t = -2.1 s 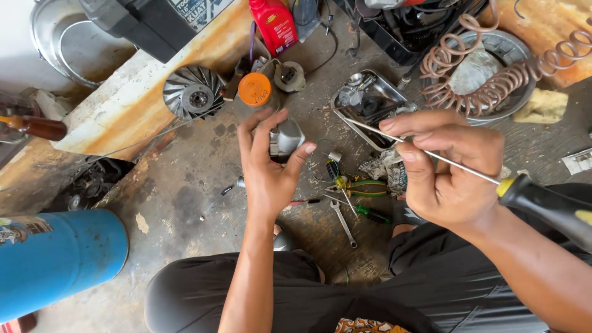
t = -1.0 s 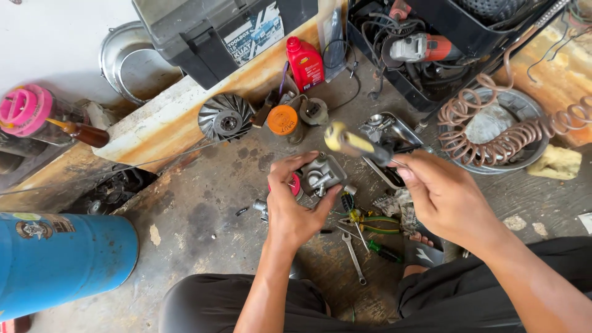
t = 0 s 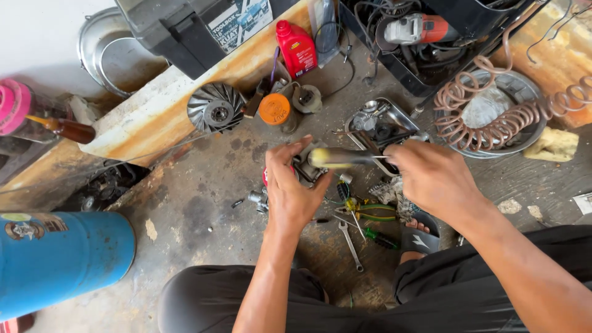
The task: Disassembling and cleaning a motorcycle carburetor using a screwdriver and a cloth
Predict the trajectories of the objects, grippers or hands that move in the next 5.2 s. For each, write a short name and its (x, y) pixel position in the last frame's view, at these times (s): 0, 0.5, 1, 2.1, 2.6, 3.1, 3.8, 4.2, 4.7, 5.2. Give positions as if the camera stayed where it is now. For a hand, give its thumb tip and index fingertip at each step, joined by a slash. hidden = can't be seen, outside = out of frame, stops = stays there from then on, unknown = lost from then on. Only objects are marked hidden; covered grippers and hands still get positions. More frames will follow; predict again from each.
grey metal carburetor float bowl: (310, 166) (310, 164) (306, 164) (334, 184) (346, 192) (322, 190) (336, 196) (341, 198) stops
long screwdriver with black and yellow handle: (375, 157) (375, 152) (487, 143) (493, 250) (506, 188) (530, 198) (463, 265) (470, 262) (496, 267) (448, 283)
left hand: (334, 164)/(300, 147) (333, 163)/(300, 152) (279, 155)/(300, 139) (305, 177)/(329, 161) (330, 182)/(348, 177) (285, 166)/(314, 165) (299, 186)/(327, 166) (304, 187)/(332, 165) (301, 183)/(334, 164) (307, 187)/(339, 165)
right hand: (403, 151)/(386, 152) (413, 160)/(391, 152) (429, 156)/(410, 153) (396, 209)/(414, 197) (417, 189)/(437, 177) (442, 194)/(461, 173) (378, 207)/(388, 202) (380, 204)/(397, 201) (392, 215)/(394, 215) (371, 213)/(386, 216)

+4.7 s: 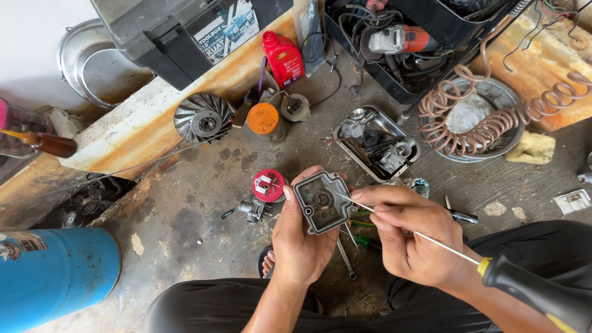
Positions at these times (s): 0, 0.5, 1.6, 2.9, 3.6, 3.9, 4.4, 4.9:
grey metal carburetor float bowl: (325, 202) (328, 204) (328, 205) (329, 214) stops
long screwdriver with black and yellow handle: (476, 263) (432, 281) (427, 276) (452, 266) (459, 258) (465, 258) (434, 259) (433, 258)
left hand: (287, 189)/(320, 169) (293, 192)/(324, 170) (295, 190)/(327, 171) (303, 184)/(347, 183) (306, 185)/(349, 184) (303, 186)/(345, 185) (308, 186)/(346, 191) (307, 187)/(345, 193)
right hand: (377, 216)/(379, 216) (356, 216)/(371, 217) (354, 211)/(372, 220) (359, 215)/(374, 219) (364, 214)/(376, 217) (363, 215)/(376, 218) (354, 211)/(368, 215) (354, 208)/(369, 216)

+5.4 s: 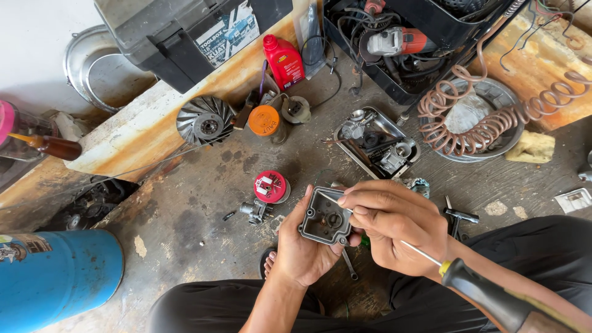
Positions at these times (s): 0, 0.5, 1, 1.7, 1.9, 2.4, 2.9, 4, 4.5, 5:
grey metal carburetor float bowl: (327, 216) (324, 219) (324, 217) (329, 229) (328, 224) (329, 214) (328, 212) (329, 216) (332, 213) (339, 214)
long screwdriver with black and yellow handle: (440, 265) (442, 270) (433, 276) (490, 243) (481, 245) (428, 256) (418, 251) (439, 255) (396, 246) (377, 244)
left hand: (307, 187)/(345, 190) (305, 189)/(343, 190) (306, 189)/(344, 189) (313, 195)/(359, 209) (303, 191)/(350, 199) (306, 190)/(344, 192) (304, 189)/(340, 189) (308, 188)/(345, 194) (310, 193)/(323, 191) (334, 206)/(332, 186)
right hand: (355, 214)/(365, 219) (356, 219)/(359, 221) (355, 220)/(358, 220) (388, 223)/(406, 209) (379, 223)/(389, 210) (353, 214)/(364, 216) (350, 211)/(354, 214) (356, 209)/(365, 212) (350, 217)/(336, 179) (341, 241)/(336, 185)

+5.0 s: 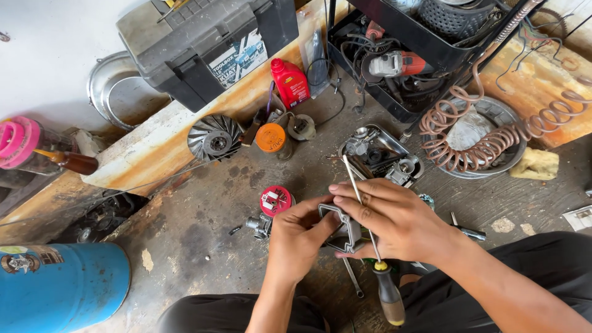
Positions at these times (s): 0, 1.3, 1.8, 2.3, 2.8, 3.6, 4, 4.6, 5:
grey metal carburetor float bowl: (340, 228) (333, 203) (329, 203) (332, 203) (329, 206) (330, 203) (328, 211) (327, 213) (333, 210)
long screwdriver with black and yellow handle: (378, 257) (440, 247) (436, 250) (407, 258) (399, 261) (392, 250) (371, 252) (368, 250) (382, 248)
left hand: (336, 220)/(334, 200) (310, 199)/(325, 174) (304, 201)/(319, 172) (314, 204)/(321, 173) (311, 204)/(323, 176) (314, 202)/(324, 179) (319, 204)/(321, 186) (311, 205)/(321, 183) (295, 194)/(318, 175)
right hand: (343, 254)/(338, 199) (408, 213)/(373, 179) (362, 219)/(370, 215) (334, 228)/(354, 219) (338, 224)/(348, 220) (337, 262)/(331, 177) (328, 240)/(328, 203) (330, 232)/(328, 199) (338, 231)/(340, 192)

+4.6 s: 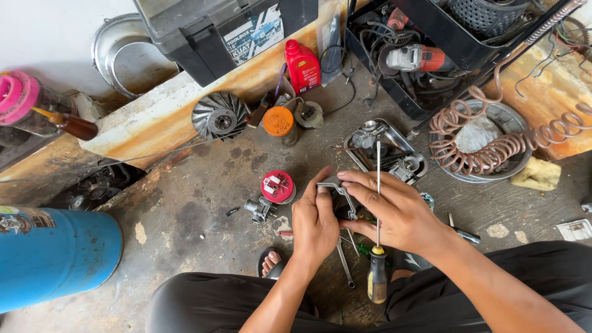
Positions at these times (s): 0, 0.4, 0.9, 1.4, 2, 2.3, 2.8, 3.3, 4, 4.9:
grey metal carburetor float bowl: (338, 201) (347, 197) (349, 200) (337, 186) (342, 194) (344, 193) stops
long screwdriver with black and yellow handle: (378, 240) (395, 240) (418, 251) (515, 252) (544, 222) (542, 250) (442, 280) (423, 283) (423, 275) (437, 258)
left hand: (321, 191)/(333, 169) (305, 178)/(329, 161) (321, 196)/(343, 169) (312, 196)/(319, 156) (319, 204)/(333, 161) (320, 204)/(337, 165) (328, 206)/(336, 166) (330, 206)/(335, 168) (332, 207)/(336, 170) (341, 207)/(333, 177)
right hand: (340, 220)/(342, 186) (350, 220)/(357, 179) (372, 225)/(364, 182) (448, 215)/(404, 214) (446, 200)/(461, 183) (437, 227)/(460, 214) (371, 226)/(388, 228) (362, 218)/(378, 225) (362, 214)/(378, 218) (364, 217)/(370, 208)

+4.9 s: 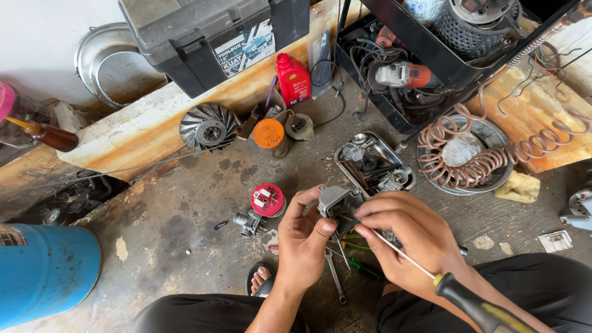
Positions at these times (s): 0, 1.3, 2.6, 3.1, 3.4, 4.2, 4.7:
grey metal carburetor float bowl: (340, 207) (340, 209) (339, 213) (331, 216) (334, 221) stops
long screwdriver with black and yellow handle: (432, 276) (423, 293) (429, 297) (468, 302) (432, 293) (442, 297) (441, 310)
left hand: (335, 223)/(326, 192) (330, 221)/(329, 188) (328, 225)/(331, 190) (310, 224)/(326, 190) (311, 228)/(330, 194) (319, 219)/(337, 196) (317, 222)/(336, 195)
right hand: (358, 233)/(365, 225) (356, 233)/(367, 230) (357, 234)/(373, 238) (391, 257)/(414, 257) (393, 271)/(416, 272) (359, 239)/(376, 244) (355, 249)/(374, 252)

